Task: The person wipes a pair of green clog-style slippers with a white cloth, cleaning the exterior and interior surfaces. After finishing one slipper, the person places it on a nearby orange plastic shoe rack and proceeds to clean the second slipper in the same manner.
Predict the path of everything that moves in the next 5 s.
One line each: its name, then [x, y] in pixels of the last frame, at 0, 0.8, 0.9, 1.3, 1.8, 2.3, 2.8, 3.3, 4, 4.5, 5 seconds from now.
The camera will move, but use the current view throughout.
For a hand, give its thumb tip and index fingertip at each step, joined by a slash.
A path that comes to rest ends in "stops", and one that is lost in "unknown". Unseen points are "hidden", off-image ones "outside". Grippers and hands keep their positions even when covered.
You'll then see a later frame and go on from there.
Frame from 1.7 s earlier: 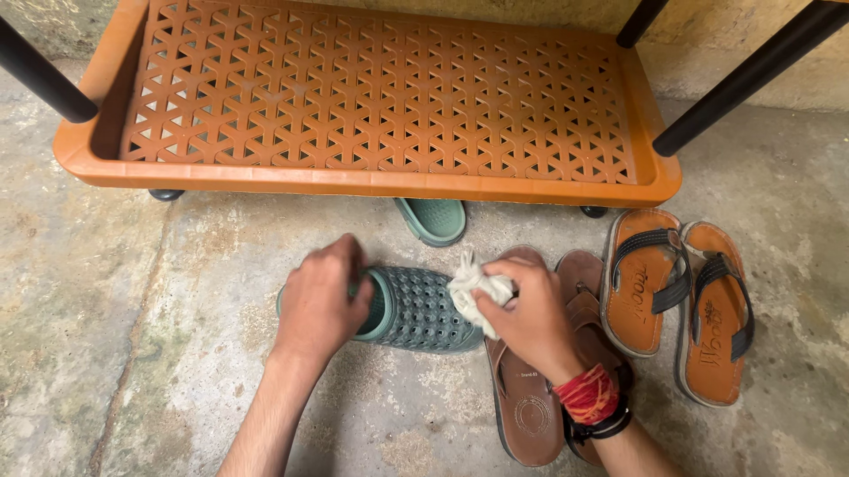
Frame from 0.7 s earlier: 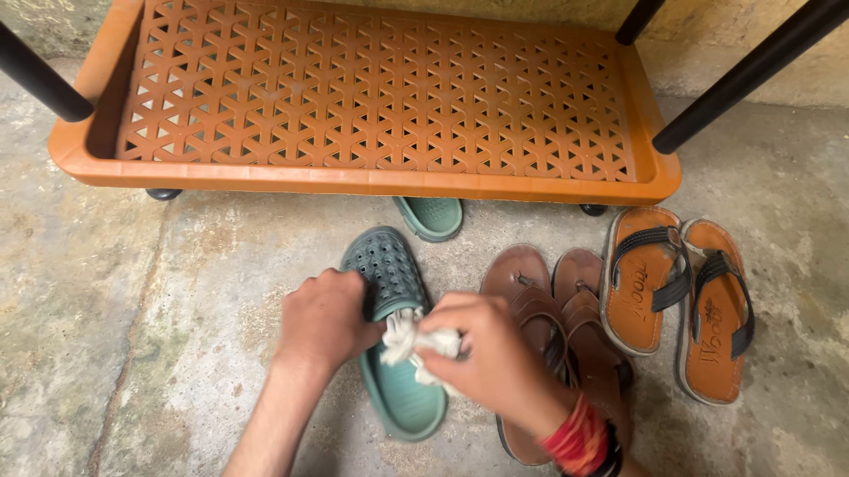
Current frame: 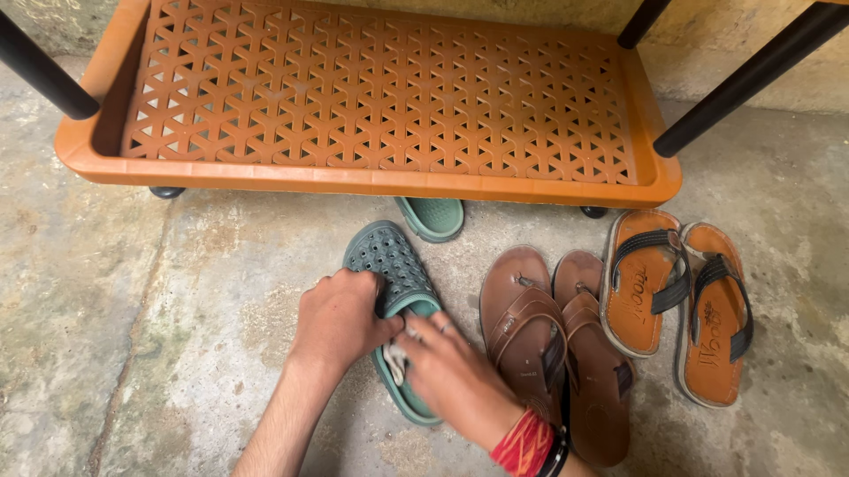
green perforated clog: [398, 318] [401, 320] [401, 324] [393, 320] [392, 319] [391, 310] [415, 307] [419, 326] [419, 323] [421, 333] [420, 337]
white cloth: [395, 358] [433, 409] [428, 362] [441, 314] [508, 246] [473, 308] [467, 279] [494, 274] [473, 287] [479, 295] [487, 290]
left hand: [396, 325]/[374, 311] [391, 326]/[377, 305] [389, 327]/[378, 306] [382, 314]/[371, 281] [444, 316]/[400, 339] [432, 331]/[406, 315] [400, 311]/[418, 304] [408, 304]/[428, 308] [407, 308]/[424, 311] [412, 305]/[418, 303] [407, 308]/[415, 310]
right hand: [412, 376]/[399, 341] [435, 412]/[427, 404] [440, 361]/[434, 352] [447, 322]/[446, 303] [513, 250]/[519, 232] [478, 314]/[478, 294] [473, 289]/[476, 266] [499, 293]/[498, 257] [470, 300]/[473, 261] [487, 307]/[477, 276] [492, 303]/[488, 272]

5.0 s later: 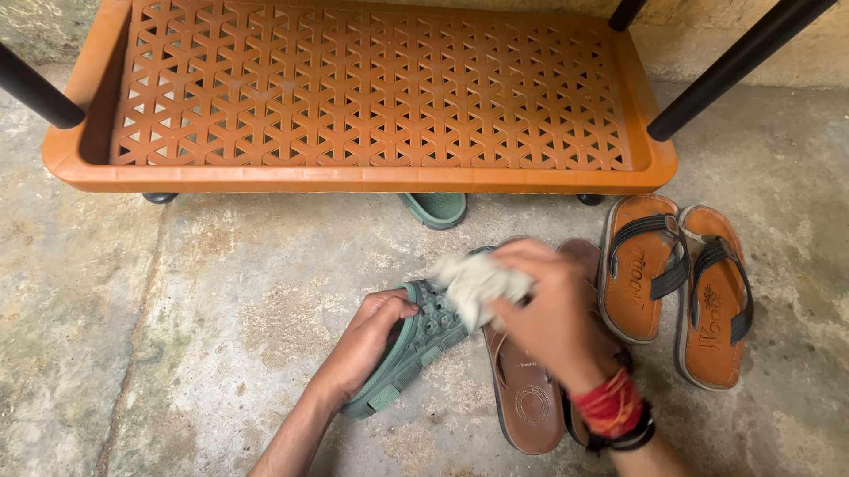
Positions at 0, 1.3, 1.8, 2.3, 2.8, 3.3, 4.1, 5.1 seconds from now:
green perforated clog: [417, 334] [401, 332] [390, 309] [395, 322] [399, 320] [416, 320] [417, 319] [406, 341]
white cloth: [480, 285] [451, 296] [476, 295] [468, 308] [476, 283] [464, 325] [533, 235] [485, 269]
left hand: [402, 306]/[412, 307] [420, 324]/[414, 341] [416, 316]/[399, 328] [398, 318]/[391, 327] [411, 310]/[394, 317] [405, 308]/[404, 308] [394, 297]/[404, 304] [392, 303]/[395, 321]
right hand: [485, 298]/[481, 267] [469, 306]/[456, 290] [476, 309]/[472, 277] [465, 325]/[460, 298] [468, 308]/[468, 283] [469, 328]/[459, 303] [536, 248]/[544, 221] [498, 269]/[498, 249]

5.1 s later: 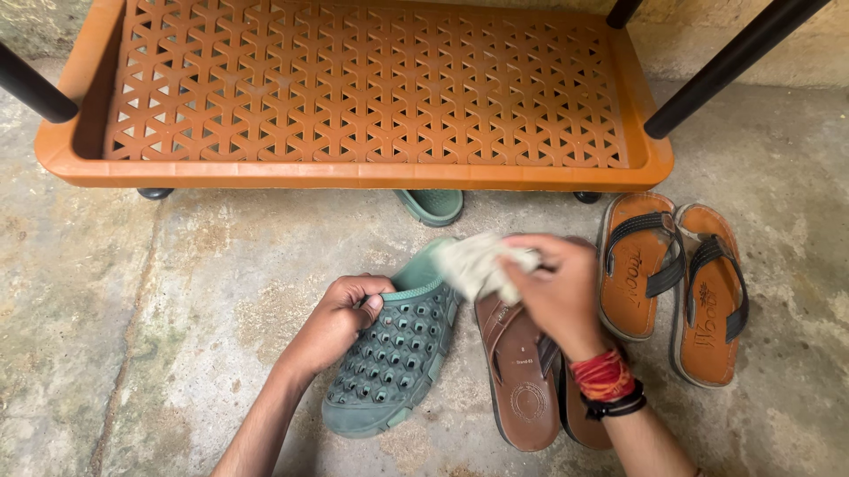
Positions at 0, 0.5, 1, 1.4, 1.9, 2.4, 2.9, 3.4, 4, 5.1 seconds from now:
green perforated clog: [401, 338] [392, 341] [394, 338] [396, 316] [386, 314] [385, 321] [385, 319] [372, 306] [372, 303] [388, 316]
white cloth: [480, 266] [456, 292] [445, 299] [447, 411] [432, 395] [447, 423] [442, 409] [491, 439] [473, 335] [431, 305]
left hand: [387, 300]/[390, 318] [386, 305]/[388, 316] [388, 302]/[386, 307] [391, 304]/[379, 308] [396, 310]/[385, 324] [387, 311]/[372, 321] [407, 324]/[376, 341] [390, 296]/[373, 317] [387, 295]/[372, 316] [385, 268]/[398, 296]
right hand: [494, 267]/[493, 247] [471, 288]/[466, 268] [466, 298]/[459, 276] [452, 387]/[435, 374] [440, 375]/[427, 365] [452, 407]/[439, 399] [451, 397]/[432, 381] [486, 413]/[472, 408] [478, 324]/[463, 308] [454, 303]/[450, 274]

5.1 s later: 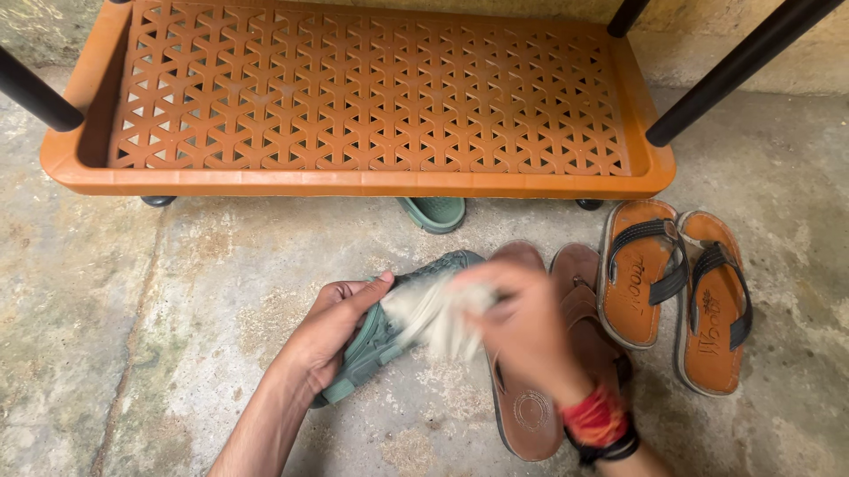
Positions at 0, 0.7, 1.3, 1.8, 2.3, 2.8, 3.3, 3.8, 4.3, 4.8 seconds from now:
green perforated clog: [393, 325] [399, 314] [400, 309] [404, 308] [406, 311] [405, 307] [403, 299] [403, 299] [407, 297] [396, 302]
white cloth: [435, 314] [490, 269] [476, 273] [509, 251] [515, 248] [520, 243] [485, 276] [516, 244] [468, 280] [495, 268]
left hand: [389, 277]/[402, 304] [385, 279]/[395, 291] [390, 280]/[397, 293] [400, 284]/[402, 300] [400, 283]/[400, 301] [396, 279]/[400, 295] [394, 282]/[390, 297] [393, 286]/[393, 294] [401, 290]/[409, 293] [419, 310]/[407, 330]
right hand: [458, 312]/[454, 283] [495, 275]/[494, 252] [483, 281]/[481, 260] [519, 254]/[521, 234] [522, 252]/[524, 230] [536, 245]/[538, 225] [501, 270]/[501, 248] [536, 242]/[545, 224] [491, 272]/[493, 250] [510, 259]/[516, 239]

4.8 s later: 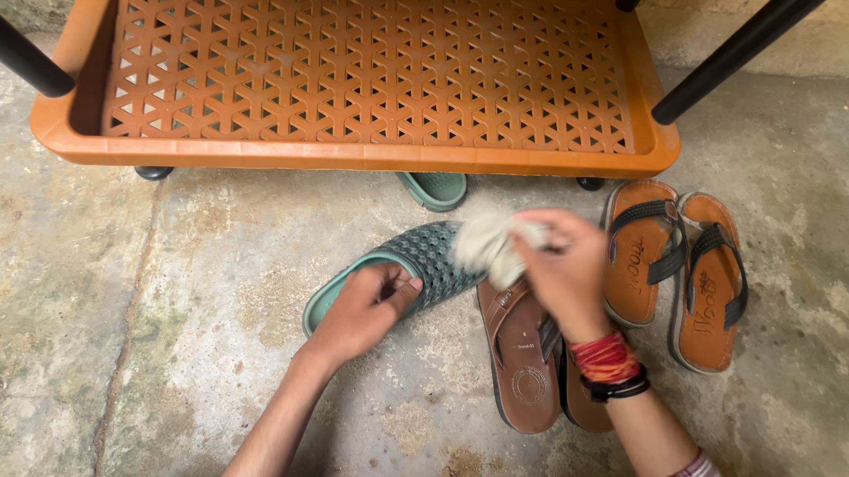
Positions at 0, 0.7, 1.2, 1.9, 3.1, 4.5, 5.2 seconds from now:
green perforated clog: [395, 277] [399, 261] [401, 312] [407, 305] [392, 317] [404, 292] [391, 293]
white cloth: [495, 244] [518, 225] [492, 231] [459, 345] [491, 250] [408, 384] [459, 279]
left hand: [418, 285]/[406, 305] [389, 281]/[396, 274] [410, 309]/[410, 305] [399, 291]/[392, 290] [400, 279]/[405, 289] [402, 273]/[398, 277] [396, 267]/[389, 272]
right hand: [510, 235]/[516, 215] [521, 235]/[512, 212] [485, 260]/[481, 237] [480, 339]/[465, 325] [506, 244]/[508, 218] [419, 389]/[404, 374] [469, 277]/[463, 259]

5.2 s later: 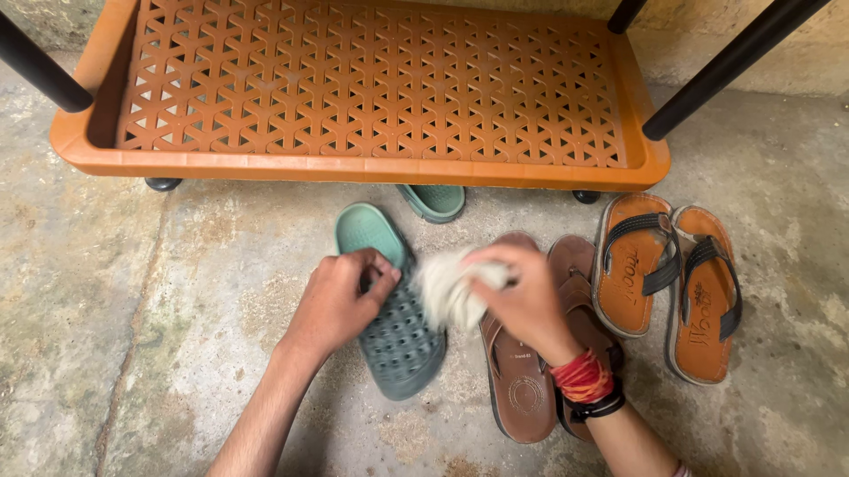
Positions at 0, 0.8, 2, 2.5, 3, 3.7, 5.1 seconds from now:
green perforated clog: [390, 301] [379, 292] [383, 299] [375, 311] [387, 298] [403, 295] [411, 301]
white cloth: [456, 288] [468, 406] [477, 267] [445, 280] [457, 266] [444, 413] [474, 384]
left hand: [396, 276]/[389, 280] [396, 287]/[371, 286] [369, 286]/[380, 259] [359, 290]/[375, 262] [368, 291]/[349, 281] [394, 310]/[369, 314] [405, 312]/[378, 317]
right hand: [466, 286]/[460, 268] [477, 396]/[453, 384] [483, 270]/[473, 250] [458, 282]/[450, 264] [464, 272]/[458, 256] [443, 427]/[429, 416] [466, 390]/[442, 382]

